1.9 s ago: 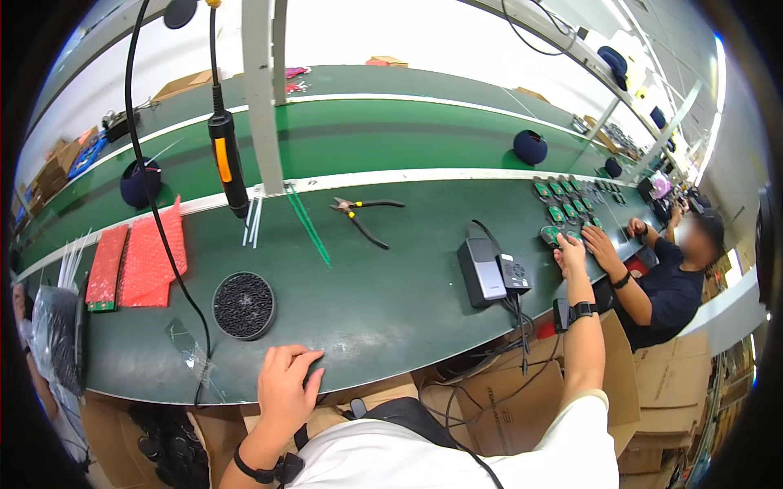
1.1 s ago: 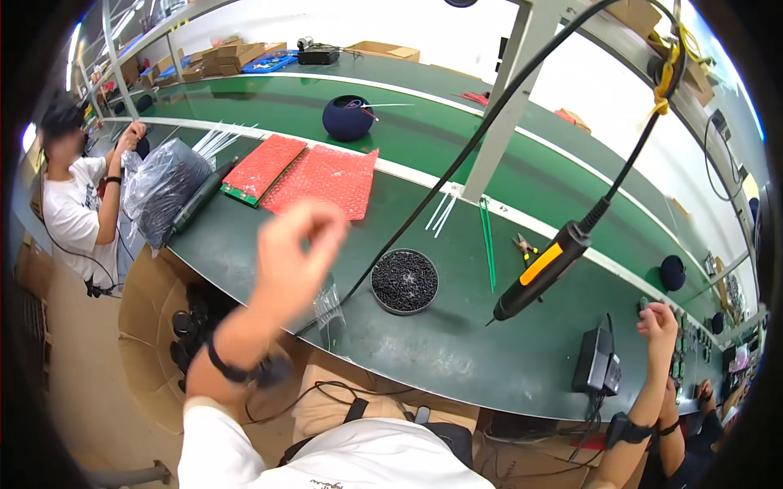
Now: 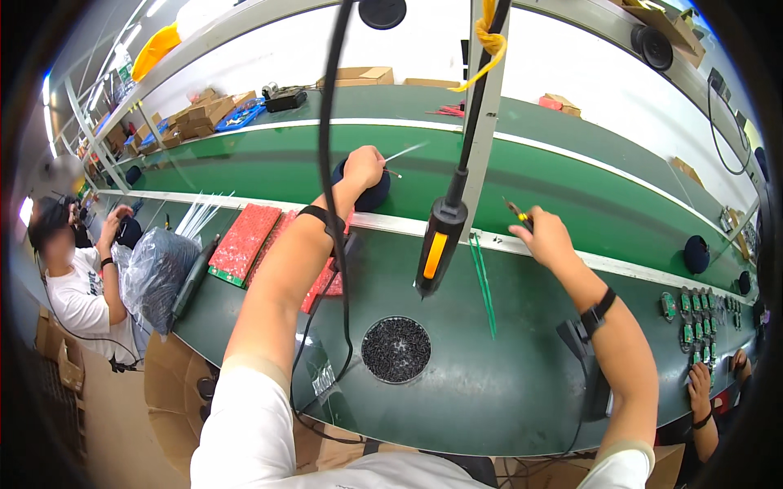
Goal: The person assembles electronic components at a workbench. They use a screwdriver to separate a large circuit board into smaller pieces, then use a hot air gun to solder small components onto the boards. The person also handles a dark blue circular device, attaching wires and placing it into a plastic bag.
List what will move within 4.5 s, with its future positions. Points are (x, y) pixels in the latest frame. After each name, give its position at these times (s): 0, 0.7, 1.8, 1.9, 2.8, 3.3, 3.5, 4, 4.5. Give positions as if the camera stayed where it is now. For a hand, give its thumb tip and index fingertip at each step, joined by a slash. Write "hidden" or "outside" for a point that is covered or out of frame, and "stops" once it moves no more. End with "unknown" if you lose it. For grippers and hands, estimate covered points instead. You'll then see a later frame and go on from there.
yellow and black cutting pliers: (522, 218) (428, 176) (489, 186) (512, 204) (527, 286) (522, 283) (527, 295) stops
dark blue round speaker housing: (366, 185) (387, 184) (421, 200) (421, 200) (421, 200) (421, 200) (421, 200) (445, 191) (571, 243)
blue braided cord: hidden hidden hidden (372, 167) (362, 252) (328, 230) (329, 226) (355, 215) (295, 241)
left hand: (383, 162)/(378, 163) (396, 183)/(400, 162) (400, 138)/(400, 141) (363, 144)/(363, 145) (355, 252)/(348, 242) (329, 220)/(327, 222) (328, 215)/(326, 217) (353, 207)/(352, 210) (282, 229)/(285, 219)
right hand: (517, 228)/(531, 220) (428, 193)/(424, 175) (482, 195)/(487, 188) (507, 211)/(515, 205) (525, 283)/(537, 269) (521, 283)/(534, 267) (518, 260)/(525, 234) (466, 203)/(462, 171) (551, 264)/(572, 240)

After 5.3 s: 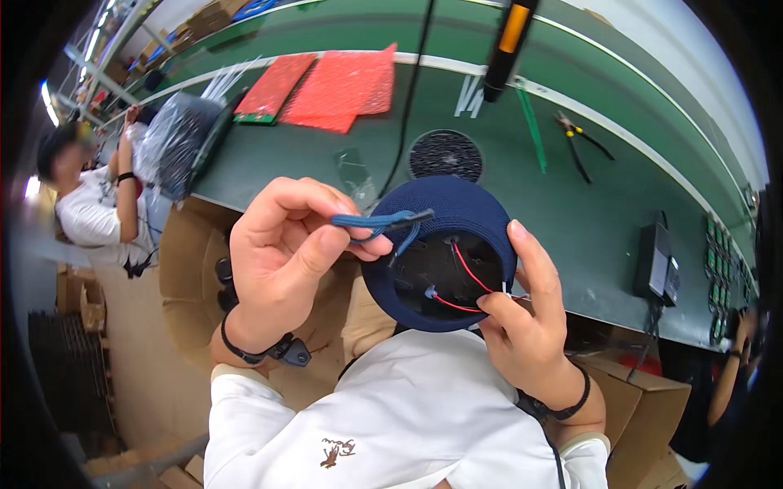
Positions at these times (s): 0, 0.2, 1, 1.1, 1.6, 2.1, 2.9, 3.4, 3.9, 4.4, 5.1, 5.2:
dark blue round speaker housing: (440, 253) (391, 250) (306, 229) (301, 232) (301, 232) (228, 158) (159, 84) (169, 99) (184, 104) hidden hidden hidden
blue braided cord: (377, 224) (315, 235) (290, 269) (284, 272) (275, 271) (238, 152) hidden hidden hidden hidden hidden hidden
left hand: (334, 232)/(338, 211) (272, 234)/(277, 218) (282, 281)/(268, 266) (278, 284)/(263, 270) (268, 281)/(249, 273) (243, 206)/(226, 162) (149, 87)/(139, 97) (172, 100)/(157, 105) (173, 115)/(174, 114) (171, 105)/(171, 107) (330, 354)/(334, 344) (305, 211)/(301, 206)
right hand: (483, 299)/(486, 295) (448, 291)/(443, 286) (386, 261)/(360, 275) (378, 260)/(354, 278) (357, 262)/(341, 275) (286, 187)/(263, 146) (312, 240)/(277, 213) (311, 233)/(280, 214) (312, 234)/(281, 216) (299, 233)/(277, 208) (393, 432)/(381, 436) (431, 298)/(404, 299)

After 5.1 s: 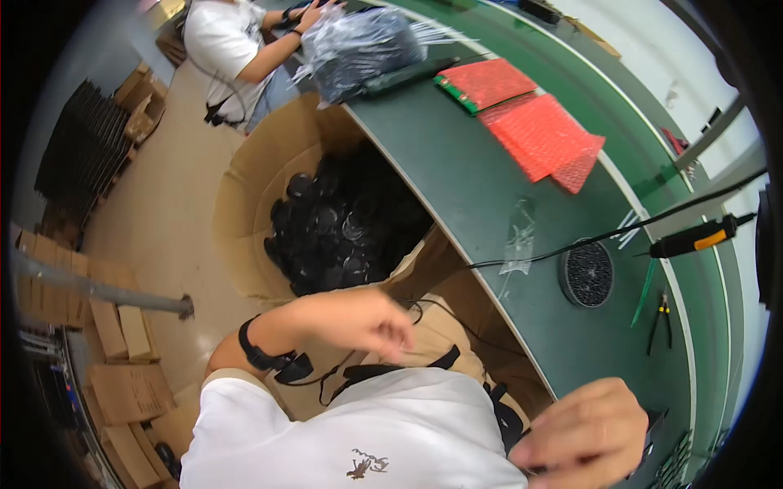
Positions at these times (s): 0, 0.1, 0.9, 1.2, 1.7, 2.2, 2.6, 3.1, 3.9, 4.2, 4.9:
yellow and black cutting pliers: (662, 314) (662, 314) (662, 314) (662, 314) (662, 314) (662, 314) (663, 308) (598, 449) (553, 447) (557, 450) (548, 452)
red bubble-wrapped pack of boards: (486, 84) (486, 84) (492, 64) (450, 56) stops
green circuit board panel: hidden hidden (480, 94) (480, 94) (500, 80) (483, 131) (567, 370) (587, 354) (590, 358) (582, 361) (582, 351)
left hand: (397, 357)/(402, 349) (465, 220)/(462, 212) (474, 72)/(468, 67) (430, 38)/(423, 39) (491, 94)/(479, 93) (449, 134)/(467, 121) (550, 372)/(560, 354) (570, 368)/(579, 338) (573, 372)/(584, 339) (569, 372)/(576, 341) (566, 364)/(575, 330)
right hand: (529, 484)/(535, 486) (547, 381)/(537, 372) (532, 331)/(529, 325) (531, 330)/(527, 324) (533, 329)/(528, 323) (622, 410)/(627, 409) (649, 317)/(666, 325) (570, 450)/(577, 436) (529, 446)/(523, 445) (532, 453)/(524, 451) (525, 454)/(514, 447)

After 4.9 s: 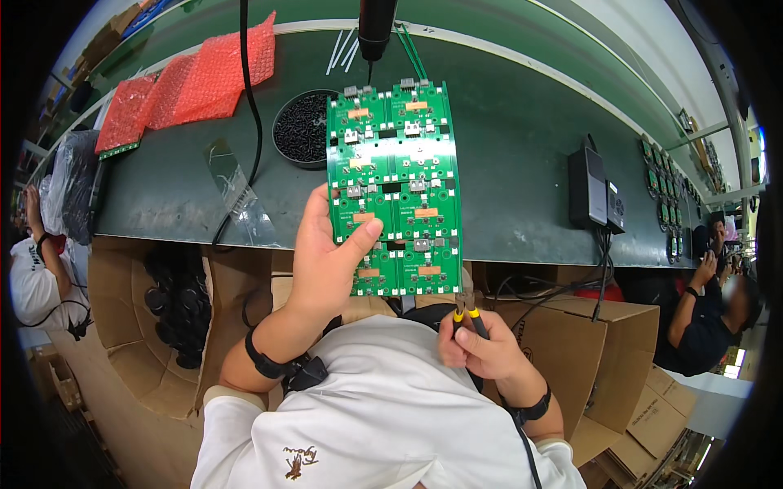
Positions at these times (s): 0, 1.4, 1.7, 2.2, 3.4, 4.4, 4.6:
yellow and black cutting pliers: (467, 315) (473, 284) (474, 271) (471, 279) (479, 261) (473, 262) (467, 256)
green circuit board panel: (393, 191) (402, 232) (401, 234) (395, 247) (393, 267) (391, 281) (386, 295)
thin green board edge strip: hidden hidden hidden hidden hidden (460, 278) (462, 317)
left hand: (377, 223)/(356, 185) (344, 213)/(369, 205) (343, 231)/(364, 216) (340, 230)/(369, 220) (340, 255)/(364, 223) (335, 237)/(370, 223) (328, 226)/(364, 215)
right hand: (455, 332)/(439, 334) (449, 305)/(436, 292) (452, 294)/(443, 273) (447, 298)/(434, 275) (455, 282)/(449, 269) (452, 283)/(442, 269) (461, 274)/(445, 272)

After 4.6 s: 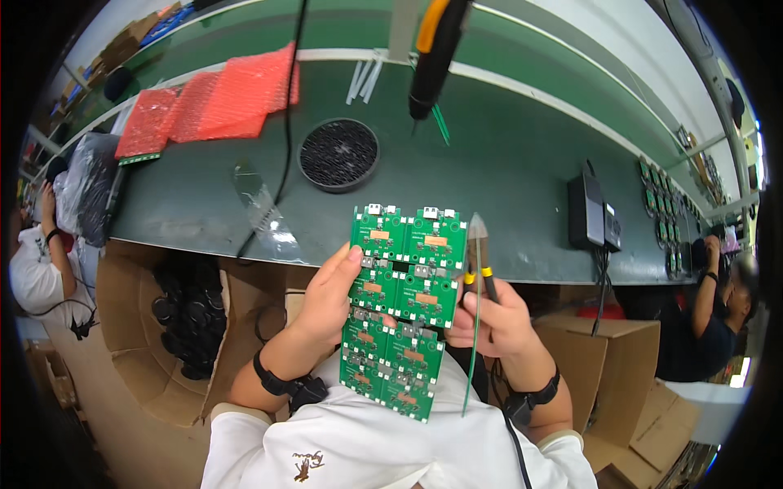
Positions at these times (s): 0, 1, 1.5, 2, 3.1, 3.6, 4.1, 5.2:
yellow and black cutting pliers: (480, 271) (514, 185) (546, 211) (461, 307) (458, 280) (450, 295) (450, 295) (436, 292)
green circuit board panel: (401, 311) (439, 311) (386, 267) (359, 218) (361, 224) (334, 201) (315, 190) (331, 205)
thin green board edge strip: (473, 328) (455, 132) stops
left hand: (351, 245)/(383, 237) (341, 291)/(406, 279) (329, 255)/(339, 236) (312, 223)/(324, 198) (317, 230)/(329, 212) (291, 209)/(299, 196) (270, 200)/(282, 184) (282, 209)/(299, 194)
right hand: (472, 291)/(457, 289) (496, 233)/(499, 193) (512, 230)/(515, 218) (449, 334)/(444, 299) (444, 302)/(438, 280) (439, 322)/(429, 297) (440, 316)/(432, 290) (422, 315)/(409, 295)

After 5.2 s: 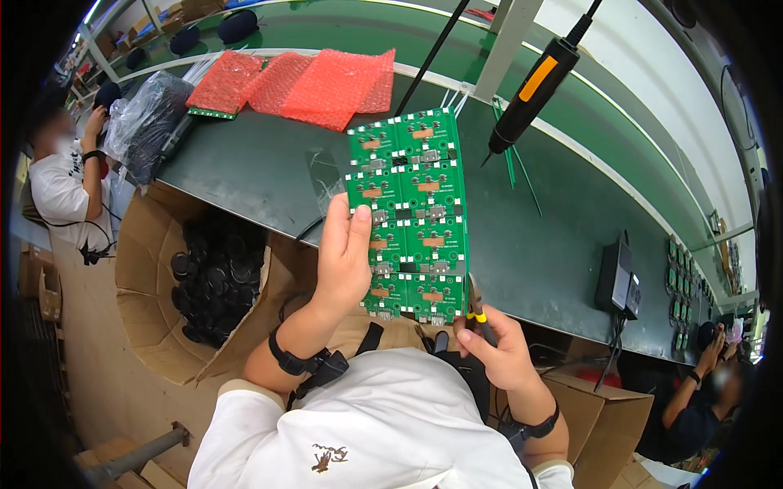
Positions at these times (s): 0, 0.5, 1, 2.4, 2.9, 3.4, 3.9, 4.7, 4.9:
yellow and black cutting pliers: (477, 318) (484, 298) (489, 278) (488, 290) (490, 294) (556, 171) (560, 160) (554, 179) (554, 179)
green circuit board panel: (407, 215) (420, 242) (425, 257) (410, 219) (424, 246) (297, 159) (282, 140) (350, 147) (340, 97)
thin green board edge strip: hidden hidden hidden (470, 281) (472, 308) (534, 199) (526, 175) (526, 175) hidden
small green circuit board: hidden hidden hidden hidden hidden hidden hidden (418, 158) (449, 116)
left hand: (363, 206)/(378, 197) (375, 224)/(393, 215) (383, 242)/(397, 234) (398, 224)/(391, 195) (413, 249)/(410, 219) (300, 180)/(285, 149) (274, 151)/(264, 134) (352, 149)/(348, 132) (347, 100)/(335, 84)
right hand: (460, 335)/(452, 315) (479, 328)/(457, 311) (470, 297)/(468, 285) (475, 312)/(470, 288) (469, 312)/(465, 299) (543, 188)/(542, 183) (554, 171)/(566, 163) (406, 156)/(416, 148) (433, 118)/(441, 111)

